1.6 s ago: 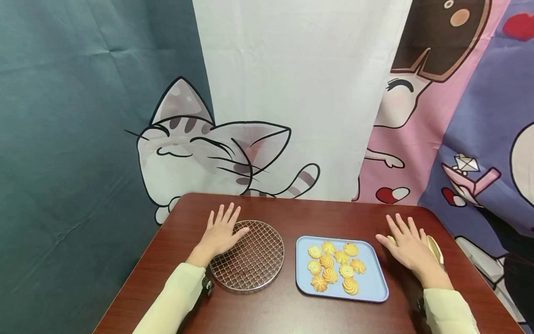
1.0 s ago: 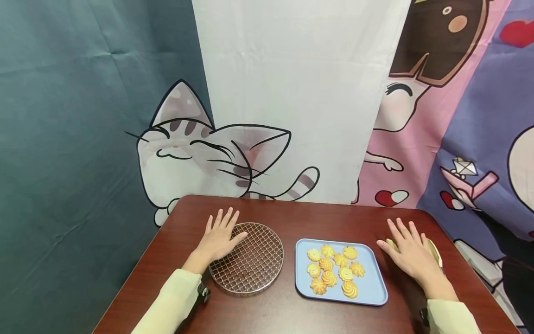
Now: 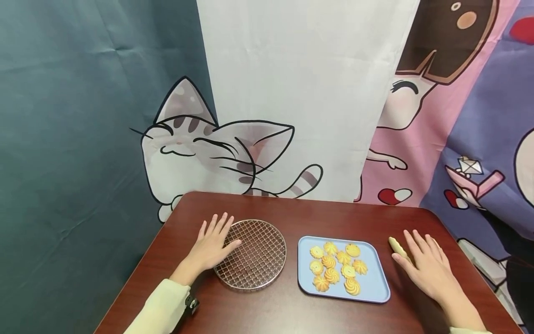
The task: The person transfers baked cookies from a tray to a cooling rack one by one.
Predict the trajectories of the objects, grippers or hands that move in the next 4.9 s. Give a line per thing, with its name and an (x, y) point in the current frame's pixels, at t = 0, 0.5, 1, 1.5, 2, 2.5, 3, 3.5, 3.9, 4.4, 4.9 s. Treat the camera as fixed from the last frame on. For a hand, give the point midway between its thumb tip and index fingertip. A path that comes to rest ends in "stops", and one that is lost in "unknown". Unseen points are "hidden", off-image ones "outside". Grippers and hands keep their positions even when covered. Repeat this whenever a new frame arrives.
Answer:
metal tongs with yellow tips: (406, 254) (406, 254) (406, 254) (406, 254) (406, 254) (443, 286) (442, 289) (442, 284) (447, 288) (446, 287) (447, 305)
left hand: (235, 230) (229, 238) (225, 245) (223, 251) (223, 252) (223, 254) (223, 257) unknown
right hand: (402, 244) (417, 259) (432, 268) (440, 279) (442, 290) (443, 299) (443, 299) (445, 287) (448, 283) (447, 279) (439, 283)

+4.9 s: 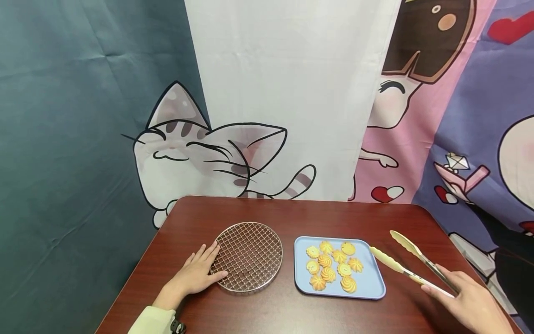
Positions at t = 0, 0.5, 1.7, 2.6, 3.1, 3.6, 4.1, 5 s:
metal tongs with yellow tips: (423, 272) (416, 275) (409, 285) (403, 282) (403, 282) (404, 281) (401, 277) (381, 268)
star-shaped golden cookie: (355, 264) (355, 264) (355, 264) (355, 264) (356, 265) (356, 264) (353, 259) (336, 255)
right hand: (432, 277) (425, 281) (416, 294) (407, 288) (407, 289) (409, 288) (407, 286) (386, 277)

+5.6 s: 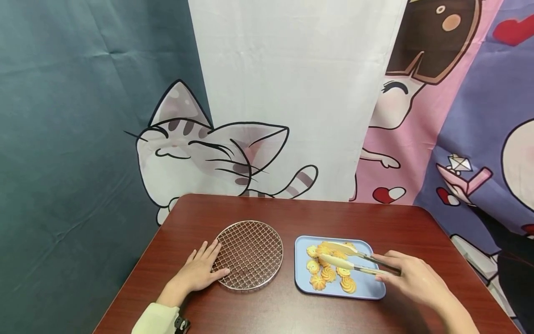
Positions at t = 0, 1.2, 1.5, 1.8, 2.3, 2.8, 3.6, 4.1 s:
metal tongs with yellow tips: (369, 264) (344, 254) (336, 251) (329, 248) (318, 243) (306, 240) (290, 231) (285, 230)
star-shaped golden cookie: (324, 251) (300, 245) (294, 243) (286, 241) (278, 238) (270, 234) (257, 227) (254, 226)
right hand: (372, 270) (348, 260) (340, 256) (332, 251) (321, 247) (310, 243) (292, 234) (287, 233)

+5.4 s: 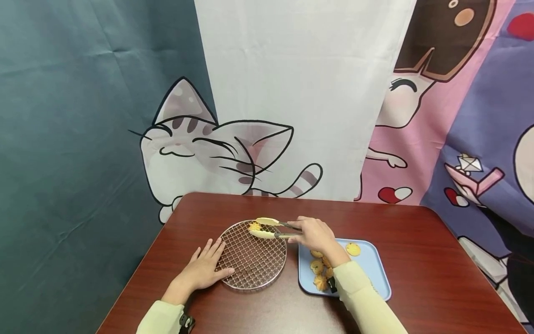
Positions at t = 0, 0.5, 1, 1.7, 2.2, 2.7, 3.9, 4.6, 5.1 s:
metal tongs with yellow tips: (286, 230) (296, 230) (311, 232) (341, 243) (366, 253) (380, 260) (399, 273) stops
right hand: (287, 234) (297, 232) (315, 236) (347, 248) (371, 257) (388, 268) (407, 281) stops

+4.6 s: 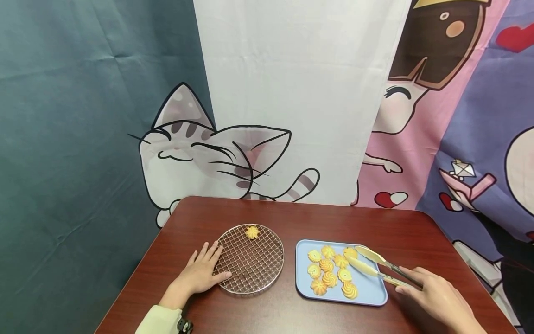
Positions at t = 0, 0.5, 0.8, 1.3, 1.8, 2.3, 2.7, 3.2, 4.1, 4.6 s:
metal tongs with yellow tips: (393, 275) (395, 275) (395, 274) (393, 273) (393, 273) (393, 269) (387, 266) (379, 263) (355, 254) (343, 249)
round ridged golden cookie: (350, 253) (353, 254) (354, 255) (353, 255) (354, 253) (352, 250) (347, 249) (337, 246) (316, 241) (305, 239)
right hand: (399, 284) (402, 286) (403, 285) (399, 282) (401, 282) (399, 280) (393, 276) (383, 272) (359, 261) (347, 256)

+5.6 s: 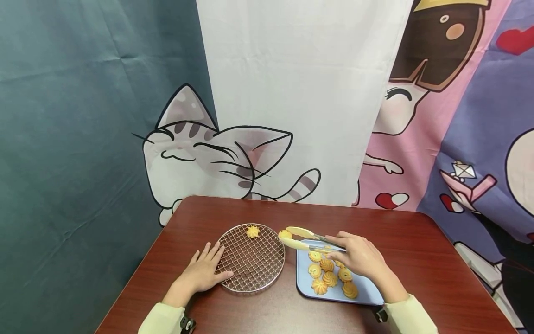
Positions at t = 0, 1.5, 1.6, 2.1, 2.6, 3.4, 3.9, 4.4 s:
metal tongs with yellow tips: (320, 244) (299, 242) (299, 242) (298, 242) (309, 241) (336, 248) (350, 255) (362, 262)
round ridged golden cookie: (285, 236) (268, 237) stops
right hand: (325, 249) (302, 245) (302, 245) (302, 245) (312, 246) (340, 254) (355, 263) (367, 270)

